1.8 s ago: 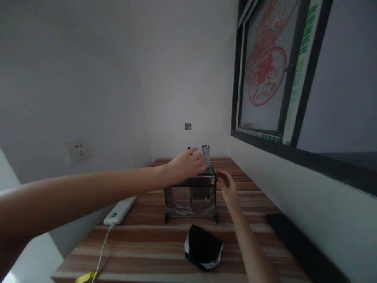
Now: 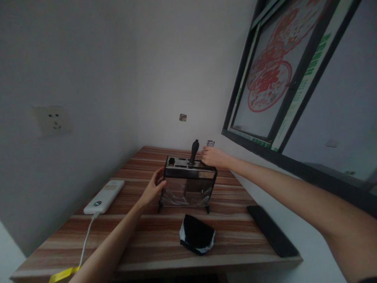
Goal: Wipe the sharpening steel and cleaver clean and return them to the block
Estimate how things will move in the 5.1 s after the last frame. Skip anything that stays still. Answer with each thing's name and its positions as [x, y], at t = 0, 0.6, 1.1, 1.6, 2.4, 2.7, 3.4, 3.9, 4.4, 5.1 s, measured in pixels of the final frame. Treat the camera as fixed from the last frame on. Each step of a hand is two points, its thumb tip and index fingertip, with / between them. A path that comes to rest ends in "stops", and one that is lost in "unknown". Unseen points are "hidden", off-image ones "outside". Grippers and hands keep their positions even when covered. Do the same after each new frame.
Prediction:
steel cleaver with patterned handle: [210, 145] [206, 160] [216, 137] [248, 119] [274, 216] [252, 218] [214, 229] [190, 217] [183, 211] [177, 205]
black and white cloth: [197, 234] [197, 234] [197, 234] [197, 234] [202, 239] [200, 241] [159, 226] [185, 252] [190, 244] [184, 231]
left hand: [167, 180]/[165, 168] [166, 180]/[165, 168] [166, 180]/[165, 168] [166, 180]/[165, 168] [203, 249]/[211, 227] [203, 281]/[210, 233] [159, 232]/[162, 218] [179, 275]/[204, 252] [185, 268]/[209, 244] [197, 253]/[205, 228]
right hand: [203, 159]/[205, 164] [207, 150]/[208, 151] [225, 127]/[226, 130] [268, 123]/[266, 124] [259, 255]/[250, 255] [240, 254]/[240, 261] [223, 275]/outside [205, 264]/[199, 282] [201, 263]/[197, 255] [203, 251]/[198, 250]

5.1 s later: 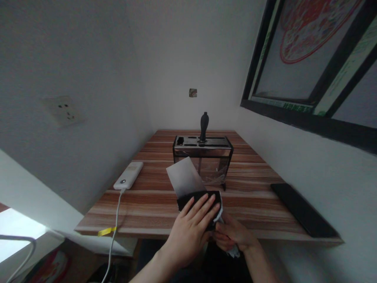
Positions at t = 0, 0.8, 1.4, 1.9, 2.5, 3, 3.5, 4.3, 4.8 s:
steel cleaver with patterned handle: [189, 184] [201, 201] [192, 179] [196, 185] [189, 170] [202, 200] [208, 202] [198, 185] [195, 182]
black and white cloth: [200, 206] [177, 166] [200, 200] [205, 209] [194, 188] [183, 163] [190, 173] [206, 208] [204, 205]
left hand: [212, 227]/[220, 206] [190, 178]/[193, 160] [208, 220]/[219, 202] [209, 229]/[223, 209] [199, 206]/[211, 189] [193, 175]/[198, 159] [200, 189]/[206, 173] [209, 226]/[221, 207] [206, 225]/[220, 206]
right hand: [217, 227]/[213, 224] [216, 227]/[215, 228] [215, 219]/[216, 225] [217, 222]/[215, 220] [213, 225]/[212, 225] [213, 226]/[215, 227] [215, 223]/[215, 225] [215, 219]/[217, 222] [213, 220]/[213, 219]

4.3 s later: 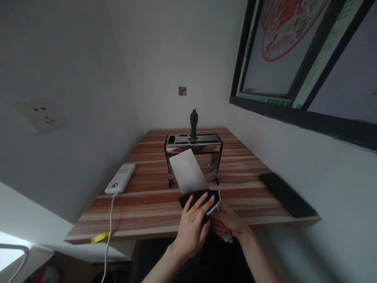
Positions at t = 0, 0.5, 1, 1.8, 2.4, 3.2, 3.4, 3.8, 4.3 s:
steel cleaver with patterned handle: [191, 181] [189, 178] [202, 198] [196, 195] [187, 172] [188, 177] [184, 167] [196, 194] [198, 195]
black and white cloth: [200, 202] [198, 200] [184, 176] [173, 162] [193, 192] [196, 197] [189, 185] [176, 163] [178, 167]
left hand: [204, 219]/[214, 200] [201, 218]/[213, 199] [192, 191]/[200, 175] [185, 173]/[188, 156] [202, 208]/[211, 192] [200, 213]/[212, 197] [196, 200]/[206, 184] [186, 173]/[190, 158] [190, 178]/[194, 162]

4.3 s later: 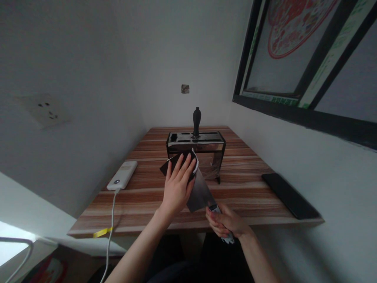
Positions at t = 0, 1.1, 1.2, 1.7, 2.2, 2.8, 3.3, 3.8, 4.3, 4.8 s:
steel cleaver with patterned handle: [200, 194] [190, 176] [189, 173] [201, 193] [199, 193] [191, 174] [191, 179] [205, 196] [196, 191] [204, 196]
black and white cloth: [180, 165] [197, 197] [195, 193] [182, 166] [178, 160] [197, 194] [198, 200] [186, 175] [174, 158] [185, 174]
left hand: [192, 177]/[196, 160] [205, 214]/[216, 199] [203, 210]/[214, 194] [192, 179]/[198, 165] [190, 170]/[193, 154] [205, 212]/[215, 196] [205, 217]/[216, 202] [195, 191]/[203, 175] [184, 167]/[188, 152] [196, 189]/[202, 172]

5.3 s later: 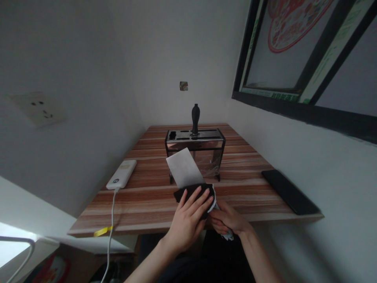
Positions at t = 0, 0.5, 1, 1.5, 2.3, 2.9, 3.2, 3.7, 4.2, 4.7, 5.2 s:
steel cleaver with patterned handle: [188, 175] [190, 178] [203, 194] [196, 189] [190, 172] [189, 171] [205, 195] [197, 190] [207, 193] [191, 176] [191, 170]
black and white cloth: [195, 197] [198, 200] [184, 172] [173, 156] [197, 193] [196, 192] [188, 173] [176, 157] [189, 172] [200, 196] [198, 190]
left hand: [199, 214]/[212, 198] [202, 218]/[215, 202] [192, 187]/[201, 171] [183, 165]/[186, 149] [204, 211]/[215, 194] [203, 209]/[215, 192] [196, 188]/[205, 172] [186, 166]/[193, 152] [197, 188]/[206, 172] [205, 216]/[218, 198] [203, 207]/[215, 191]
right hand: [207, 211]/[213, 216] [207, 210]/[211, 214] [208, 213]/[209, 215] [207, 214]/[211, 216] [213, 206]/[212, 212] [213, 206]/[212, 214] [211, 210]/[209, 213] [208, 211]/[210, 214] [209, 207]/[213, 214] [215, 208]/[212, 209] [212, 211]/[212, 212]

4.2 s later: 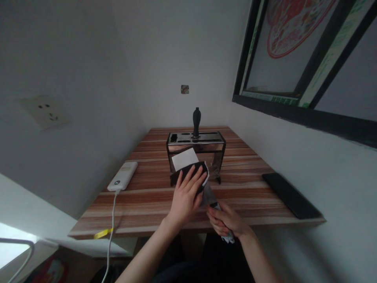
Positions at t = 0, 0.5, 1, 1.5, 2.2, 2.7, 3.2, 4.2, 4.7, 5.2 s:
steel cleaver with patterned handle: [207, 196] [192, 178] [192, 173] [201, 192] [206, 195] [192, 178] [190, 170] [198, 190] [188, 170] [192, 181]
black and white cloth: [190, 175] [200, 199] [199, 192] [184, 165] [187, 173] [199, 199] [196, 190] [176, 159] [196, 190] [201, 204]
left hand: [198, 190]/[207, 174] [206, 219]/[219, 201] [204, 210]/[215, 193] [192, 178]/[200, 163] [195, 189]/[204, 173] [206, 219]/[217, 202] [203, 209]/[215, 193] [187, 169]/[191, 153] [202, 208]/[215, 192] [203, 223]/[218, 206]

